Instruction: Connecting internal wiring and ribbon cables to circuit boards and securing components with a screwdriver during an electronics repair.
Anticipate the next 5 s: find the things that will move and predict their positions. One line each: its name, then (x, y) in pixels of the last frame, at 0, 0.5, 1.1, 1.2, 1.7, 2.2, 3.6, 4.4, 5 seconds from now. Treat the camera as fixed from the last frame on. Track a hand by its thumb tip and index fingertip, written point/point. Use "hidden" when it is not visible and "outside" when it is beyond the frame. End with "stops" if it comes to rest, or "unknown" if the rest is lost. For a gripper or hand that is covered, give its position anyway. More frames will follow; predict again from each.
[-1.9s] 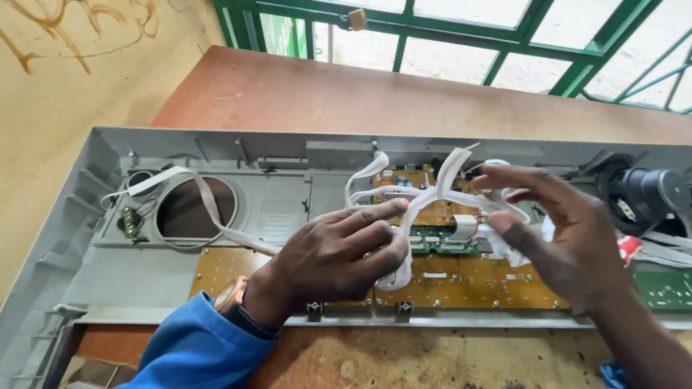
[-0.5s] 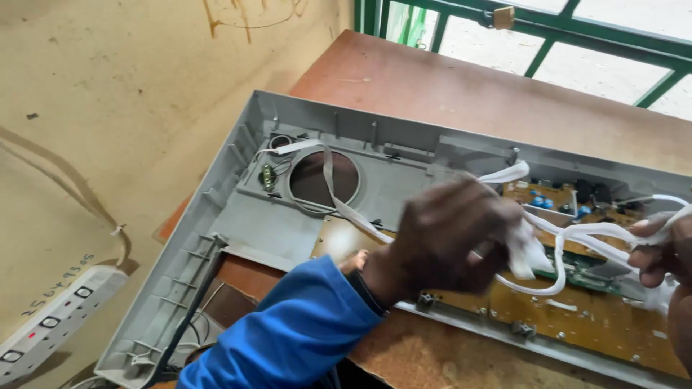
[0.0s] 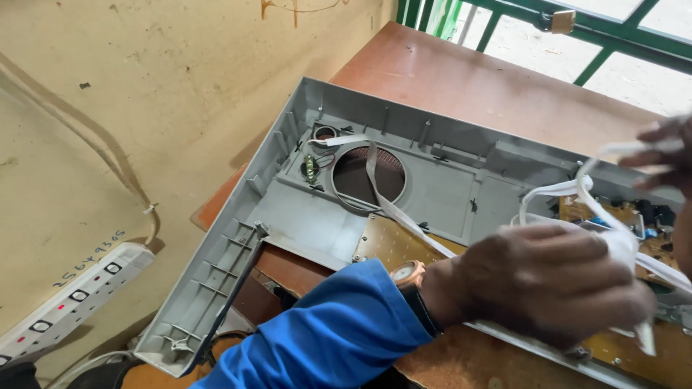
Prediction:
short white wrapped ribbon cable: (624, 254) (549, 225) (452, 109) (429, 104) (455, 108) (455, 124) outside outside outside
long white wrapped cable: (589, 198) (502, 181) (522, 231) (516, 230) (500, 230) (483, 211) (422, 186) stops
left hand: (652, 291)/(635, 299) (604, 316)/(633, 305) (454, 111)/(437, 100) (416, 84)/(396, 79) (435, 75)/(437, 87) (446, 113)/(457, 104) (615, 258)/(631, 244) outside outside/(675, 323)
right hand: (687, 187)/(652, 131) (447, 103)/(444, 100) (487, 166)/(472, 168) (475, 168)/(469, 177) (512, 138)/(495, 127) (486, 189)/(490, 163) outside outside outside

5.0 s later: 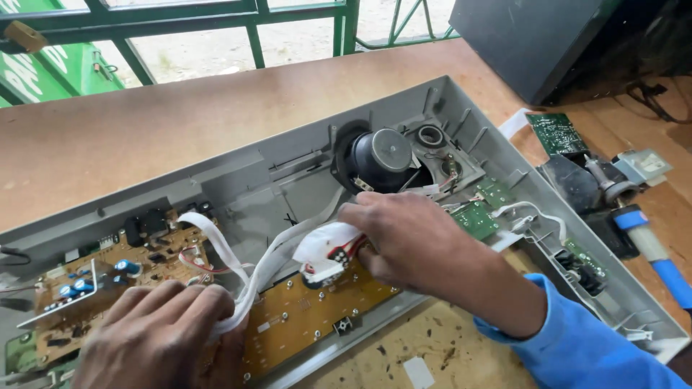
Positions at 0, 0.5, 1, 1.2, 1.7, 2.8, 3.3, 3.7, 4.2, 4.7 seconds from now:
black round speaker: (375, 160) (395, 158) (381, 153) (344, 160) (311, 195) (295, 195) stops
short white wrapped ribbon cable: (324, 249) (285, 277) (424, 147) (447, 127) (401, 155) (230, 205) (132, 388) (164, 373) (126, 368) outside
short white wrapped ribbon cable: (337, 238) (306, 266) (454, 140) (476, 123) (422, 148) (370, 234) (259, 340) outside stops
left hand: (246, 324)/(227, 319) (408, 192)/(403, 121) (383, 157)/(383, 117) (350, 167)/(344, 113) (312, 202)/(309, 151) (212, 220)/(205, 223) outside/(123, 371) (140, 382)/(147, 361) (98, 378)/(95, 366) outside
right hand: (365, 255)/(353, 242) (331, 278)/(338, 285) (466, 157)/(449, 150) (485, 139)/(467, 121) (428, 166)/(414, 154) (345, 233)/(338, 229) (301, 336)/(291, 271) outside/(178, 361) outside/(150, 363) (168, 373)/(165, 339)

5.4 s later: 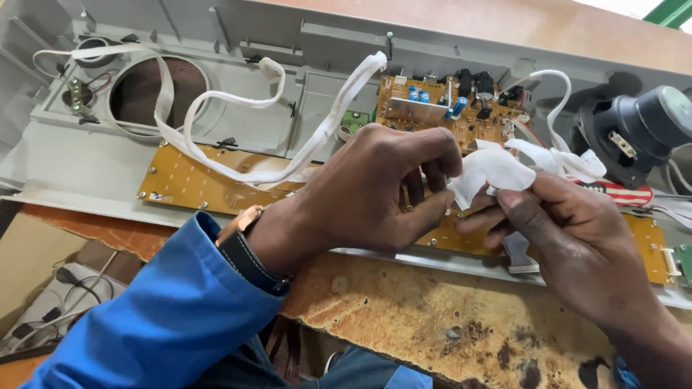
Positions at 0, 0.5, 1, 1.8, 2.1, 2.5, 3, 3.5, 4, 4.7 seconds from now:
short white wrapped ribbon cable: (490, 171) (481, 174) (472, 151) (492, 167) (487, 169) (492, 168) (489, 169) (488, 171) (488, 174) (483, 180)
left hand: (451, 200)/(455, 186) (440, 189)/(443, 188) (434, 164)/(434, 160) (461, 169)/(446, 169) (459, 172)/(443, 175) (463, 175)/(450, 177) (459, 174)/(444, 178) (458, 179)/(449, 176) (455, 171)/(445, 177) (451, 176)/(441, 186)
right hand: (502, 198)/(471, 200) (506, 198)/(479, 194) (517, 186)/(506, 155) (505, 185)/(518, 165) (500, 187)/(511, 168) (503, 193)/(510, 174) (503, 184)/(507, 165) (501, 186)/(508, 167) (497, 194)/(507, 173) (499, 198)/(502, 182)

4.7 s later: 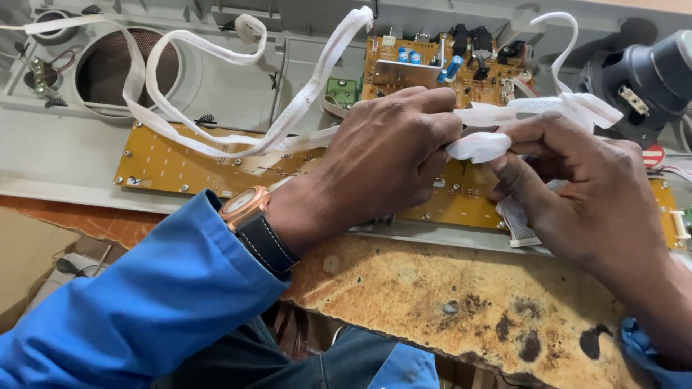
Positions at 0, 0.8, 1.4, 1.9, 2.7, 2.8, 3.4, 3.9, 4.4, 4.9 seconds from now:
short white wrapped ribbon cable: (479, 146) (475, 150) (478, 146) (457, 156) (431, 150) (430, 150) (437, 151) (437, 150) (439, 156) (441, 155)
left hand: (444, 142)/(434, 154) (460, 133)/(437, 156) (442, 139)/(436, 152) (422, 137)/(434, 142) (400, 164)/(448, 123) (402, 165)/(448, 125) (406, 168)/(446, 131) (406, 167)/(436, 140) (412, 180)/(427, 147) (414, 171)/(431, 145)
right hand: (496, 164)/(500, 147) (492, 164)/(503, 147) (496, 163)/(503, 145) (468, 195)/(467, 180) (455, 187)/(444, 163) (451, 189)/(442, 164) (451, 194)/(450, 178) (444, 187)/(442, 177) stops

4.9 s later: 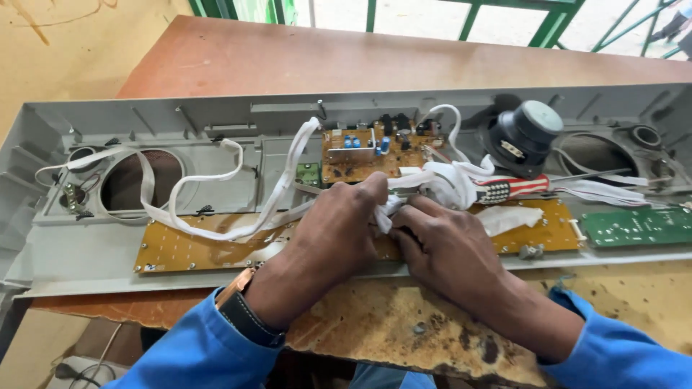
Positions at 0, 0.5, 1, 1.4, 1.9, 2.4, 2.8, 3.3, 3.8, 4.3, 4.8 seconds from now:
black round speaker: (523, 137) (523, 137) (527, 130) (521, 129) (643, 31) (621, 85) (680, 80) stops
screwdriver with stars-and-stripes handle: (527, 187) (527, 187) (527, 187) (527, 187) (527, 187) (527, 187) (538, 185) (512, 151) (567, 112) (563, 122) (557, 136)
long white wrapped cable: (595, 190) (595, 190) (595, 190) (595, 190) (595, 190) (595, 190) (595, 190) (580, 185) (591, 166) (561, 198) (561, 198)
multi-wire cable with white connector: (605, 201) (605, 201) (605, 201) (605, 201) (605, 201) (605, 201) (605, 201) (605, 201) (605, 201) (579, 189) (568, 189)
left hand: (373, 228)/(381, 206) (368, 236)/(383, 204) (370, 237)/(383, 204) (387, 235)/(385, 202) (365, 239)/(372, 210) (375, 237)/(359, 198) (537, 199)/(542, 174) (504, 159)/(509, 143) (584, 100)/(588, 78) (583, 108)/(585, 87) (575, 120)/(576, 108)
right hand: (396, 236)/(397, 231) (399, 249)/(393, 231) (509, 123)/(550, 96) (526, 110)/(542, 110) (634, 23)/(677, 7) (621, 79)/(657, 86) (654, 81)/(667, 84) (613, 206)/(601, 192) (620, 175)/(612, 178) (592, 208)/(568, 196) (563, 206)/(556, 183)

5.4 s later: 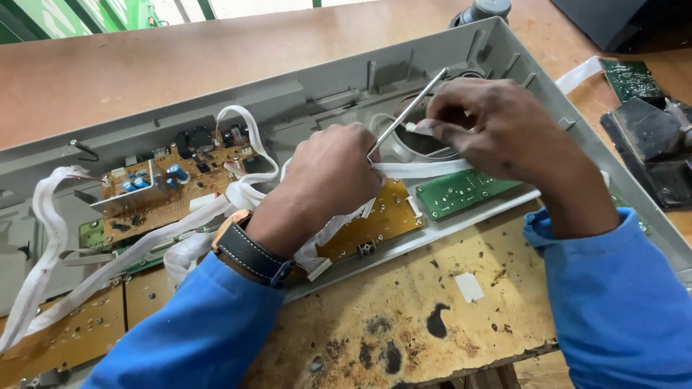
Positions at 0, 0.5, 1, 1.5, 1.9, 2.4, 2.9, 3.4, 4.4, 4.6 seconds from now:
screwdriver with stars-and-stripes handle: (374, 152) (381, 138) (361, 131) (367, 146) (386, 181) (385, 180) (383, 180) (384, 184) stops
long white wrapped cable: (411, 170) (426, 137) (400, 123) (355, 137) (318, 149) stops
multi-wire cable with white connector: (422, 129) (464, 157) (416, 164) (407, 167) (418, 204) (413, 204) (409, 204) (410, 205) (403, 207) (401, 208)
left hand: (361, 171)/(368, 176) (411, 142)/(398, 151) (381, 123)/(375, 123) (400, 148)/(382, 158) (399, 205)/(396, 205) (400, 208)/(402, 199) (398, 207)/(399, 199) (391, 209)/(409, 203) (389, 211)/(395, 208) (392, 212)/(398, 205)
right hand: (437, 137)/(429, 133) (439, 124)/(436, 141) (420, 180)/(406, 161) (412, 178)/(399, 170) (438, 204)/(420, 203) (427, 204)/(427, 205) (425, 204)/(427, 205) (434, 210)/(429, 199) (428, 221)/(416, 203) (426, 225)/(414, 208)

